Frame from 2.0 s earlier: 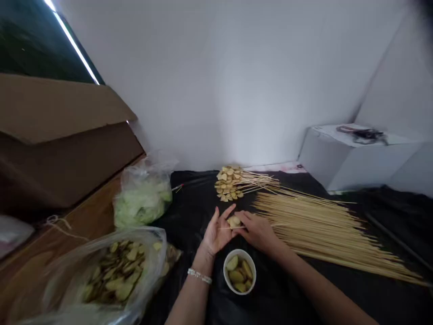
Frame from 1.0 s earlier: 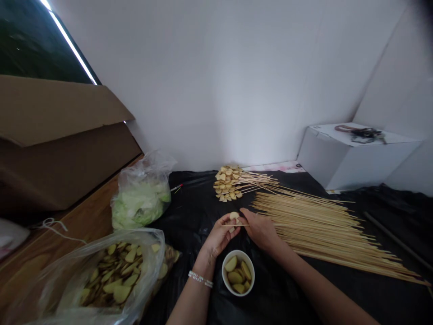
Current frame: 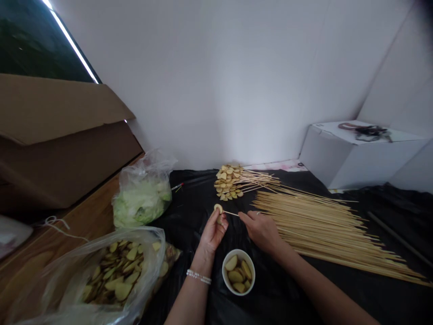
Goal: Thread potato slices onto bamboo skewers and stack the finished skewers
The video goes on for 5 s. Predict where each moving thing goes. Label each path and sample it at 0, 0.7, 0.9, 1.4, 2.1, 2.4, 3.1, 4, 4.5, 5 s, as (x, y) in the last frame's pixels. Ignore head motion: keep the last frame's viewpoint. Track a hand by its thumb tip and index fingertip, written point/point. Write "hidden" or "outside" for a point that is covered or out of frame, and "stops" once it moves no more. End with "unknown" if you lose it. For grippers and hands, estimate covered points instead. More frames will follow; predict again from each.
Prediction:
left hand: (219, 209)/(220, 208) (220, 210)/(219, 208) (220, 210)/(220, 208) (222, 211)/(221, 210) (221, 209)/(224, 210) (222, 209)/(224, 212) (225, 210)/(227, 214) (223, 209)/(225, 212) (224, 210)/(227, 213) (225, 210)/(228, 215)
right hand: (247, 221)/(239, 216) (248, 220)/(240, 215) (248, 220)/(240, 216) (248, 221)/(241, 218) (247, 221)/(242, 221) (247, 222)/(242, 222) (247, 222)/(244, 225) (243, 220)/(242, 222) (245, 220)/(244, 225) (244, 221)/(245, 226)

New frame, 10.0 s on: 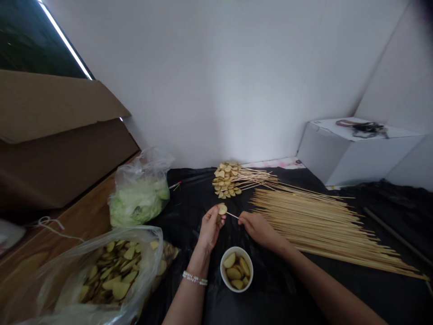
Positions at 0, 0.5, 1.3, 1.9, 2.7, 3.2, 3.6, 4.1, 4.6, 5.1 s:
large oval potato slice: (222, 209) (221, 209) (221, 210) (226, 212) (231, 214) (236, 208) (235, 209) (235, 210) stops
small round potato slice: hidden hidden hidden hidden hidden (225, 219) (221, 212) (222, 208) (218, 208) (213, 205)
left hand: (221, 208)/(224, 207) (222, 209)/(223, 208) (223, 210)/(223, 210) (230, 213)/(229, 214) (235, 217)/(234, 219) (220, 208)/(228, 204) (226, 213)/(224, 203) (225, 210)/(224, 206) (219, 209)/(217, 202) (214, 210)/(212, 203)

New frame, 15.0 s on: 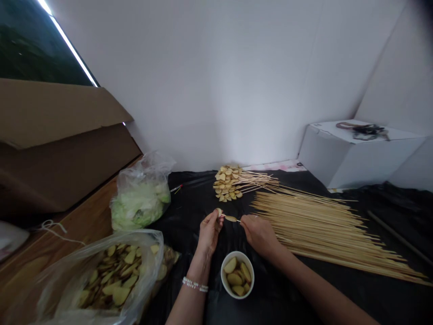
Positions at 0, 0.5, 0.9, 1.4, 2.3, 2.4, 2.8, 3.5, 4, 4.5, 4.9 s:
left hand: (220, 210)/(222, 211) (218, 210)/(219, 211) (220, 212)/(220, 211) (222, 213)/(223, 212) (226, 214)/(228, 214) (226, 214)/(228, 214) (226, 214)/(226, 213) (227, 215)/(226, 213) (227, 214)/(227, 212) (224, 213)/(224, 212) (217, 228)/(216, 205)

